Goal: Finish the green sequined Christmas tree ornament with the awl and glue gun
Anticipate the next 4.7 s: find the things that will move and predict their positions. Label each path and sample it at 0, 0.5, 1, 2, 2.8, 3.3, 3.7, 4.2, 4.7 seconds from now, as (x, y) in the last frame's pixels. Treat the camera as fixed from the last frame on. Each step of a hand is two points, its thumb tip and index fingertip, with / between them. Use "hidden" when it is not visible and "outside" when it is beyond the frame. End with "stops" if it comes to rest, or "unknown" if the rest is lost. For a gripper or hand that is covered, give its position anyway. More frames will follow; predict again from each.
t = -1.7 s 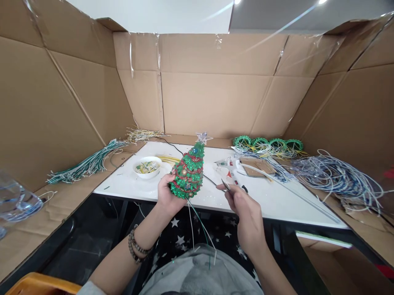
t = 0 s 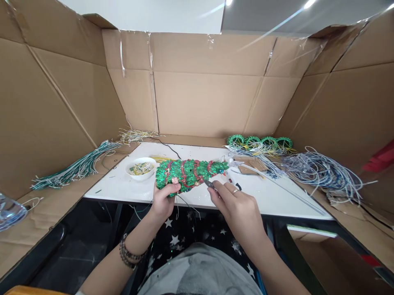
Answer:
green Christmas tree ornament: (186, 174) (168, 162) (158, 153) (98, 142) (132, 145) (161, 156) (173, 159) (171, 159) (145, 156)
red-handled craft knife: (211, 186) (243, 188) (253, 184) (253, 190) stops
yellow and white LED wire: hidden hidden hidden hidden (286, 133) (245, 145) (193, 161) (199, 161) (209, 157)
left hand: (180, 184)/(174, 167) (158, 165)/(159, 156) (146, 156)/(156, 150) (82, 150)/(99, 139) (118, 153)/(127, 147) (145, 163)/(150, 154) (156, 166)/(163, 156) (156, 163)/(160, 155) (137, 159)/(154, 153)
right hand: (211, 188)/(211, 185) (241, 187)/(243, 188) (248, 185)/(249, 188) (270, 158)/(273, 157) (288, 139)/(282, 148) unknown

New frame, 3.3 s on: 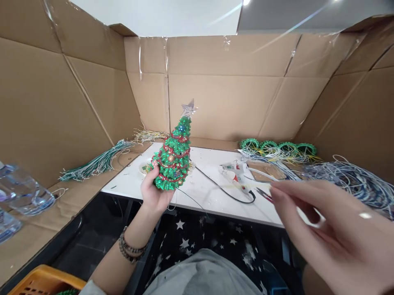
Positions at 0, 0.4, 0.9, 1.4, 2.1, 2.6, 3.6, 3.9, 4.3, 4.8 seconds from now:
green Christmas tree ornament: (174, 157) (186, 161) (183, 160) (158, 156) (181, 163) (186, 166) (187, 164) (188, 165) (189, 166) (192, 168)
yellow and white LED wire: (263, 151) (207, 164) (213, 164) (223, 160) (216, 168) (199, 167) (204, 173) (203, 168) (207, 165) hidden
left hand: (160, 163)/(163, 154) (170, 167)/(176, 157) (169, 164)/(173, 156) (152, 158)/(167, 153) (168, 168)/(173, 160) (173, 172)/(178, 162) (179, 173)/(178, 158) (180, 173)/(179, 157) (180, 172)/(181, 157) (182, 172)/(184, 164)

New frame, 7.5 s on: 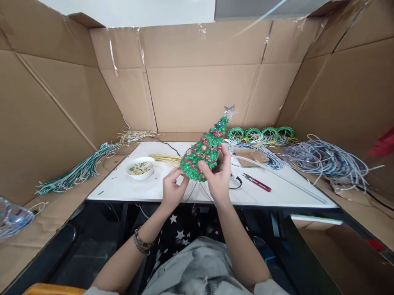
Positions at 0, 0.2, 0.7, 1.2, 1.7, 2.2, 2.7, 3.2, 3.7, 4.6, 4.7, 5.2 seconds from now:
green Christmas tree ornament: (204, 153) (208, 144) (205, 148) (195, 158) (215, 151) (250, 136) (260, 145) (205, 162) (178, 178) (186, 174) (185, 175) (181, 174)
yellow and white LED wire: hidden hidden hidden hidden hidden (180, 159) (148, 168) (135, 151) (114, 192) (138, 181) stops
left hand: (190, 178)/(190, 177) (181, 173)/(184, 171) (196, 170)/(196, 169) (198, 179)/(193, 175) (194, 176)/(193, 185) (169, 160)/(169, 169) (148, 154)/(146, 164) (146, 160)/(143, 161) (143, 179)/(138, 180) (151, 171)/(157, 164) (147, 172)/(155, 163) (140, 181)/(151, 170)
right hand: (197, 166)/(215, 146) (206, 151)/(221, 135) (205, 153)/(220, 138) (191, 173)/(210, 146) (218, 157)/(227, 143) (255, 139)/(256, 130) (265, 151)/(270, 140) (203, 166)/(219, 150) (176, 184)/(188, 166) (184, 178)/(194, 164) (184, 178)/(193, 165) (193, 185)/(199, 168)

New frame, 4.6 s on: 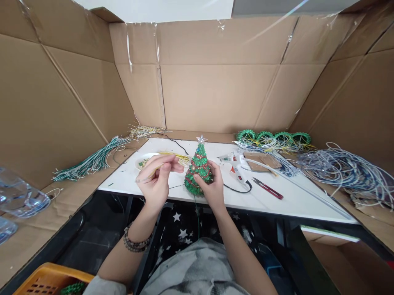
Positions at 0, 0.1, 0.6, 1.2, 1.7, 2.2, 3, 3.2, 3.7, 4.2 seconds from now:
yellow and white LED wire: (154, 173) (155, 171) (156, 171) (152, 181) (154, 171) (151, 168) (149, 187) (156, 189) (166, 194) (179, 197)
left hand: (167, 164)/(174, 158) (164, 165)/(171, 157) (157, 174)/(168, 164) (157, 185)/(171, 172) (155, 174)/(166, 164) (153, 171)/(162, 160) (196, 175)/(197, 172) (195, 169)/(195, 167) (194, 165)/(194, 165) (199, 169)/(201, 169)
right hand: (195, 175)/(205, 162) (195, 175)/(204, 163) (205, 183)/(213, 166) (197, 193)/(195, 191) (206, 187)/(204, 187) (195, 190)/(195, 189) (197, 178)/(194, 180) (203, 173)/(203, 170) (207, 174)/(207, 165) (193, 180)/(205, 163)

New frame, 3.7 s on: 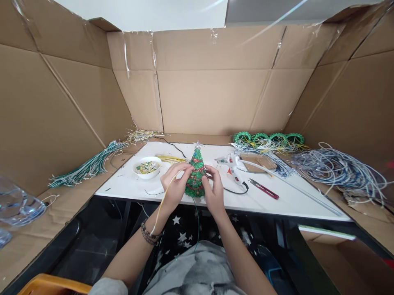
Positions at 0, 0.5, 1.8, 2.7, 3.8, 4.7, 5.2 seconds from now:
green Christmas tree ornament: (196, 172) (198, 172) (193, 172) (193, 170) (203, 161) (194, 163) (191, 169)
yellow and white LED wire: (164, 197) (176, 199) (173, 204) (197, 191) hidden hidden hidden
left hand: (191, 167)/(191, 167) (196, 172)/(198, 171) (194, 180)/(194, 173) (193, 185)/(190, 174) (188, 186)/(198, 183) (183, 170)/(188, 173) (183, 175)/(181, 188)
right hand: (204, 176)/(204, 168) (190, 183)/(202, 166) (188, 186)/(202, 165) (188, 187)/(204, 164) (216, 149)/(202, 149) (206, 156)/(202, 156) (198, 172)/(209, 162)

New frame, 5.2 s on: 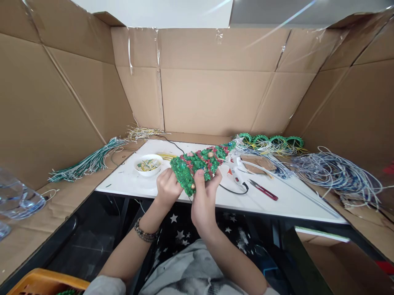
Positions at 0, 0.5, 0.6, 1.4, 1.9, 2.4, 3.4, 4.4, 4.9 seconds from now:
green Christmas tree ornament: (197, 166) (200, 170) (201, 170) (216, 169) (216, 166) (211, 165) (213, 165) (209, 169) (202, 171)
left hand: (185, 173)/(183, 186) (185, 178)/(180, 188) (186, 179)/(180, 188) (196, 172)/(192, 180) (198, 170)/(198, 178) (206, 192)/(203, 191) (209, 182)/(204, 176) (208, 182)/(204, 167) (204, 172)/(206, 163)
right hand: (201, 170)/(212, 161) (198, 178)/(215, 168) (198, 178)/(215, 169) (217, 173)/(226, 168) (220, 171)/(230, 162) (213, 172)/(222, 160) (212, 179)/(226, 157) (212, 186)/(223, 158) (201, 188)/(215, 158)

